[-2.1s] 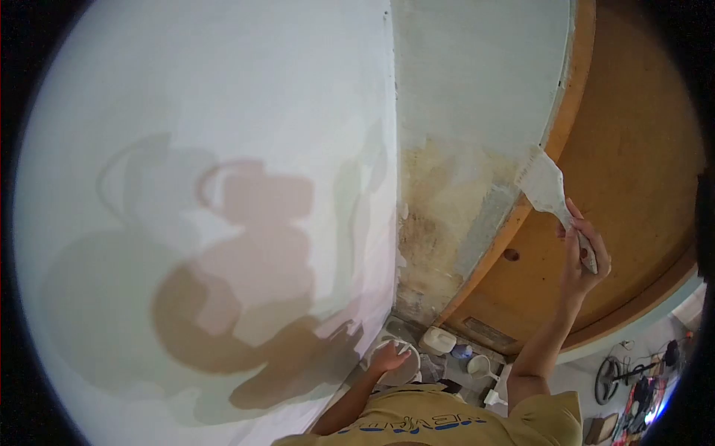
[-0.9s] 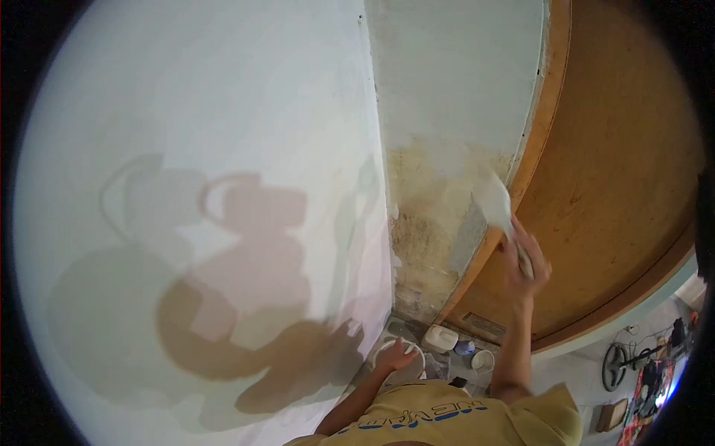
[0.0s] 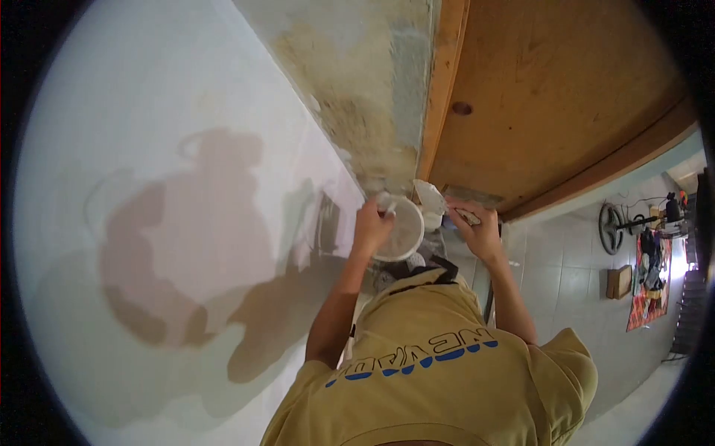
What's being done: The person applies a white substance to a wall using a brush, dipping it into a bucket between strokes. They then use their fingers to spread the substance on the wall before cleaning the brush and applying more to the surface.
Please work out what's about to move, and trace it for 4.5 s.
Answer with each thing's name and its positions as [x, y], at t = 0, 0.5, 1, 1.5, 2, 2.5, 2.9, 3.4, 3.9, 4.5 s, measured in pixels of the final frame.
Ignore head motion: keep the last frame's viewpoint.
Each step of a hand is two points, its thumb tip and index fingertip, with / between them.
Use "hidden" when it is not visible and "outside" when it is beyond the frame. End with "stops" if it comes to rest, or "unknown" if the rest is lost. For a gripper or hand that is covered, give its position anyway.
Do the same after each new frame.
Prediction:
white paint brush: [433, 202] [394, 243] hidden hidden hidden hidden [374, 244] [431, 211] [420, 213] hidden
small white paint bucket: [394, 229] [384, 224] [388, 240] [395, 238] [408, 233] [403, 234] [373, 228] [357, 221] [373, 241] [370, 228]
left hand: [393, 213]/[388, 195] [388, 209]/[385, 187] [390, 223]/[386, 205] [392, 222]/[387, 205] [405, 222]/[400, 206] [404, 221]/[399, 203] [378, 203]/[366, 194] [353, 195]/[344, 195] [360, 210]/[353, 207] [368, 215]/[363, 202]
right hand: [454, 211]/[453, 202] [413, 245]/[405, 238] [379, 248]/[370, 243] [392, 257]/[382, 250] [398, 250]/[390, 246] [402, 246]/[392, 242] [392, 244]/[383, 241] [470, 208]/[462, 203] [456, 210]/[450, 208] [383, 240]/[377, 237]

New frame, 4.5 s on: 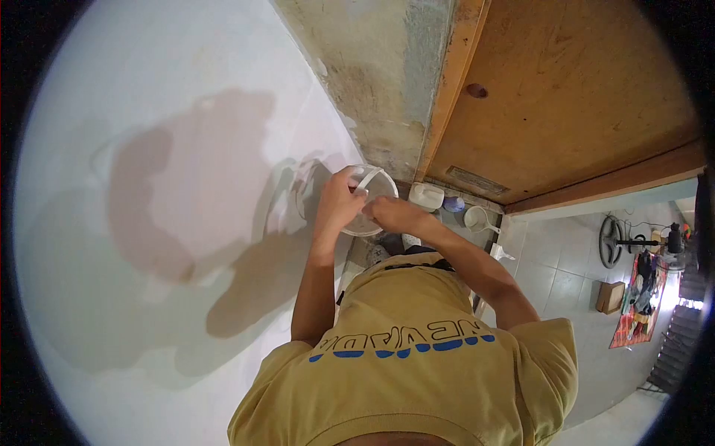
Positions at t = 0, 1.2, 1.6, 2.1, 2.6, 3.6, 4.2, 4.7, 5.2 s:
white paint brush: hidden hidden hidden hidden hidden [439, 189] [360, 108] [334, 123] [342, 123]
small white paint bucket: [364, 202] [398, 210] [412, 213] [411, 214] [406, 217] [372, 187] [370, 191] [356, 169] [365, 174]
left hand: [364, 187]/[360, 174] [389, 202]/[388, 189] [399, 202]/[395, 188] [400, 201]/[399, 192] [400, 200]/[395, 191] [346, 149]/[352, 159] [371, 154]/[369, 146] [367, 132]/[373, 147] [375, 141]/[376, 150]
right hand: [377, 215]/[372, 212] [389, 221]/[388, 218] [394, 222]/[391, 215] [391, 219]/[388, 212] [393, 208]/[390, 201] [483, 202]/[480, 193] [413, 117]/[401, 113] [384, 130]/[371, 129] [385, 150]/[379, 147]

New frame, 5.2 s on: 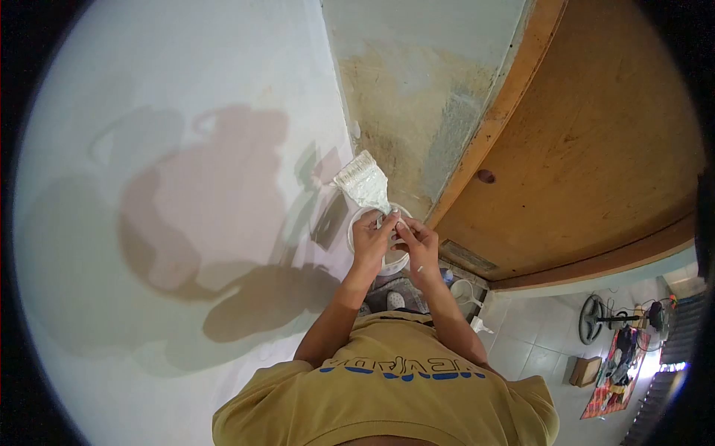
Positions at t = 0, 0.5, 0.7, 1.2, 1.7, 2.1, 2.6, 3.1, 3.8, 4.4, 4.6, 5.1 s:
white paint brush: [370, 190] [383, 191] [388, 191] [385, 196] [389, 199] [387, 204] [384, 207] [373, 207] [368, 209] [378, 205] stops
left hand: [396, 212]/[395, 220] [402, 217]/[396, 215] [403, 219]/[397, 215] [403, 222]/[395, 217] [403, 223]/[396, 218] [402, 227]/[394, 222] [403, 228]/[393, 218] [395, 229]/[385, 223] [389, 230]/[382, 224] [397, 226]/[389, 221] stops
right hand: [401, 221]/[396, 217] [406, 221]/[406, 213] [407, 221]/[406, 214] [405, 219]/[404, 217] [406, 220]/[404, 219] [407, 223]/[404, 223] [431, 216]/[436, 219] [458, 187]/[486, 189] [470, 82]/[536, 92] [486, 85]/[531, 95] [490, 81]/[509, 83] [522, 101]/[542, 103]

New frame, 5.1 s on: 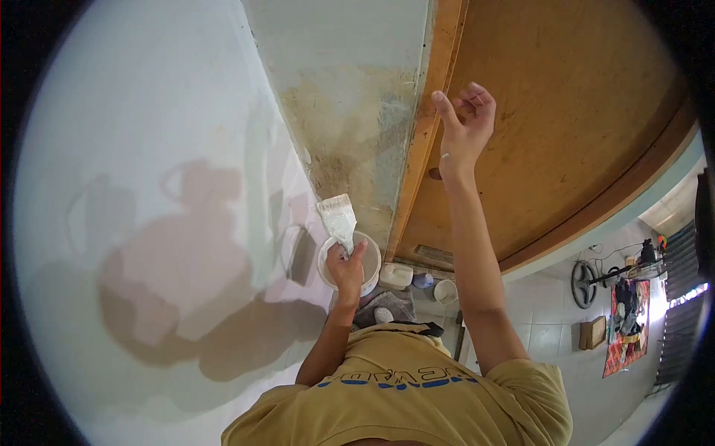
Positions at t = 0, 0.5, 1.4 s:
right hand: [443, 90]/[465, 87] [438, 107]/[433, 103] [426, 141]/[410, 155]

